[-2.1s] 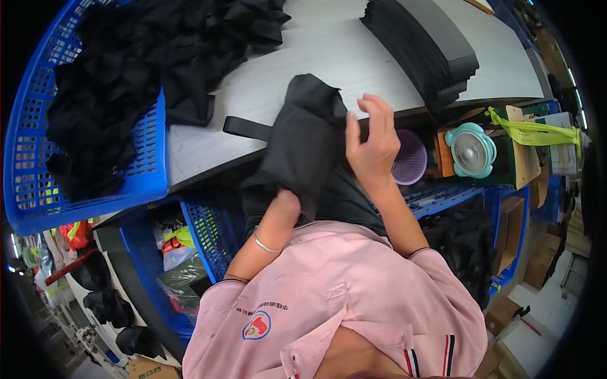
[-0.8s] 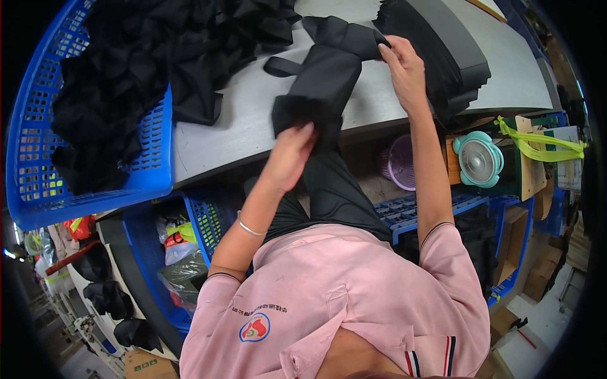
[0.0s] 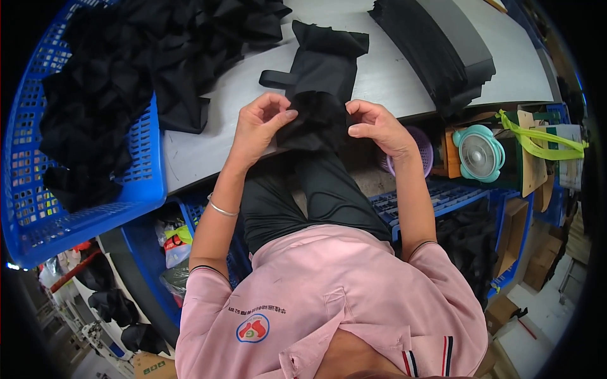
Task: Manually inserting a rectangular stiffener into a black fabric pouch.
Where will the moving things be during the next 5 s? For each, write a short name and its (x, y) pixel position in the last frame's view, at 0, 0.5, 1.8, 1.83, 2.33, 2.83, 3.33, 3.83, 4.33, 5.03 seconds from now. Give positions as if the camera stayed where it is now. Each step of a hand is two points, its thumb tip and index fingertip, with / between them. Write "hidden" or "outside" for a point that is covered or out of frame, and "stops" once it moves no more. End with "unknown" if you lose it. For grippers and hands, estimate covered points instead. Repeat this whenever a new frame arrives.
black fabric pouch with loop: (321, 85) (322, 73) (323, 57) (325, 56) (318, 55) (318, 55) (318, 55) (319, 49) (321, 62) (335, 97)
dark gray rectangular stiffener: (457, 28) (457, 28) (457, 28) (461, 19) outside (255, 166) (249, 173) (355, 161) (351, 161) (348, 186)
left hand: (295, 116)/(288, 112) (270, 106)/(265, 99) (321, 59)/(315, 50) (323, 61)/(315, 49) (352, 144)/(317, 88) (264, 173)/(297, 131) (279, 175)/(287, 156) (298, 103)/(300, 79) (329, 131)/(345, 114) (297, 168)/(284, 130)
right hand: (348, 128)/(344, 114) (367, 94)/(372, 95) (438, 56)/(451, 50) (447, 46)/(463, 40) (457, 51)/(458, 50) (314, 192)/(312, 194) (294, 198)/(305, 162) (369, 182)/(376, 154) (361, 168)/(366, 140) (351, 154)/(347, 151)

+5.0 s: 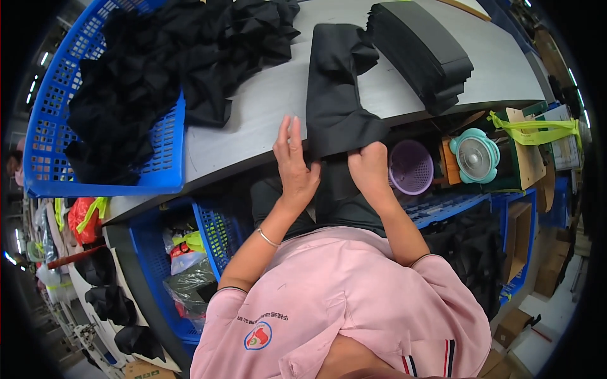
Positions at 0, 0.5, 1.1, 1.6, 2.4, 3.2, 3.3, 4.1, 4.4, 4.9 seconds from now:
black fabric pouch with loop: (337, 93) (339, 101) (330, 104) (326, 104) (338, 89) (369, 89) (364, 86) (332, 82) (340, 86) (342, 89)
dark gray rectangular stiffener: (351, 157) (350, 169) (346, 164) (346, 158) hidden hidden hidden hidden hidden hidden
left hand: (306, 158)/(297, 117) (319, 161)/(321, 123) (326, 164)/(324, 127) (329, 167)/(325, 128) (316, 155)/(311, 131) (341, 143)/(348, 144) (341, 145)/(347, 148) (328, 142)/(334, 147) (328, 144)/(308, 131) (308, 124)/(314, 104)
right hand: (353, 144)/(350, 143) (357, 124)/(348, 114) (351, 119)/(335, 110) (341, 117)/(330, 115) (348, 115)/(340, 107) (342, 131)/(343, 125) (346, 128)/(346, 122) (319, 121)/(323, 120) (323, 118)/(326, 121) (332, 119)/(330, 112)

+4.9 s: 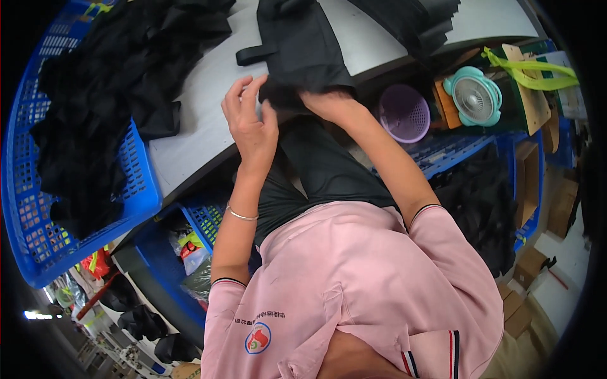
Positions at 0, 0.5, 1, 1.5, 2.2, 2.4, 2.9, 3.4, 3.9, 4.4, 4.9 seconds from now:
black fabric pouch with loop: (303, 49) (300, 51) (259, 108) (284, 149) (291, 155) (292, 153) (286, 155) (272, 137) (258, 156) (250, 146) (283, 148)
left hand: (267, 103)/(267, 80) (345, 90)/(353, 79) (255, 128)/(256, 118) (244, 155)/(258, 137) (253, 159)/(261, 142) (277, 162)/(267, 141) (264, 166)/(258, 146) (271, 168)/(258, 155) (262, 174)/(248, 164) (268, 168)/(257, 153) (274, 173)/(279, 159)
right hand: (300, 85)/(297, 77) (294, 115)/(289, 92) (299, 190)/(290, 185) (317, 145)/(306, 139) (307, 148)/(303, 135) (304, 140)/(302, 130) (298, 143)/(298, 129) (318, 120)/(327, 94) (265, 166)/(282, 169) (299, 97)/(288, 85) (309, 139)/(302, 124)

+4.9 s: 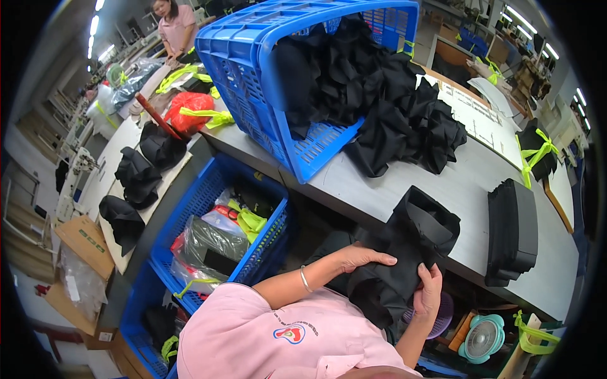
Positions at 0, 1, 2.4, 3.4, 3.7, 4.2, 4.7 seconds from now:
black fabric pouch with loop: (406, 254) (407, 256) (402, 254) (396, 252) (393, 252) (397, 245) (394, 250)
left hand: (395, 259)/(395, 256) (395, 244)/(396, 239) (389, 253)/(377, 260) (389, 252)/(390, 246) (386, 250)/(388, 244) stops
right hand: (421, 264)/(422, 254) (415, 261)/(423, 254) (420, 253)/(419, 246) (440, 248)/(451, 240) (433, 256)/(437, 246) (416, 249)/(426, 249) (412, 252)/(413, 252)

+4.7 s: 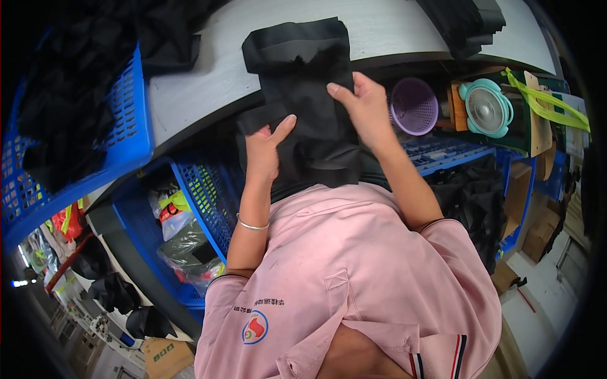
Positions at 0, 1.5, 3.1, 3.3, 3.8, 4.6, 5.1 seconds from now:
black fabric pouch with loop: (305, 102) (452, 145) hidden hidden hidden hidden hidden
black fabric pouch with loop: hidden hidden outside (268, 0) (371, 31) (380, 93) (383, 93)
left hand: (292, 114)/(288, 102) (341, 135)/(348, 123) (266, 115)/(261, 95) (270, 53)/(214, 35) (368, 102)/(405, 76) (334, 59)/(320, 46) (319, 46)/(276, 20)
right hand: (329, 87)/(332, 81) (463, 162)/(462, 164) outside (283, 29)/outside (339, 88)/(336, 70) (349, 54)/(362, 12) (366, 67)/(362, 55)

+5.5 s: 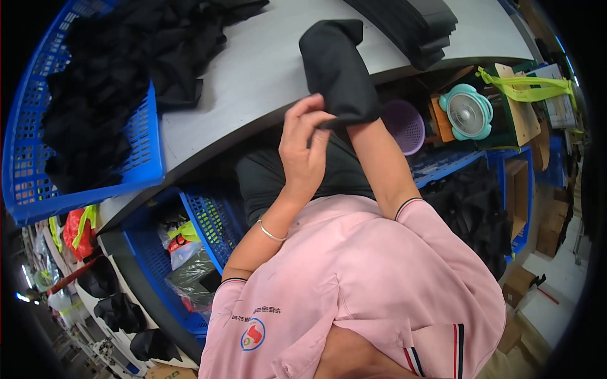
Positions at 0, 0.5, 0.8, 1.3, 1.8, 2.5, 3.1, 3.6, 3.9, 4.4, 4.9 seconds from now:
black fabric pouch with loop: (340, 74) (229, 129) (253, 114) (271, 173) (328, 169) (274, 178) (258, 169) (252, 173) (270, 154) (253, 147) (259, 80)
left hand: (325, 127)/(331, 117) (189, 65)/(197, 62) (226, 79)/(227, 80) (240, 104)/(249, 111) (320, 138)/(332, 130) (308, 128)/(305, 107) (291, 165)/(293, 141) (277, 165)/(275, 141) (271, 154)/(268, 129) (262, 151)/(255, 126) (261, 125)/(267, 115)
right hand: (307, 73)/(306, 75) (263, 195)/(252, 184) (309, 121)/(323, 89) (301, 136)/(283, 143) (255, 170)/(265, 175) (283, 143)/(277, 125) (300, 120)/(299, 115) (288, 137)/(292, 136) (278, 73)/(277, 85) (277, 112)/(270, 89) (306, 32)/(305, 31)

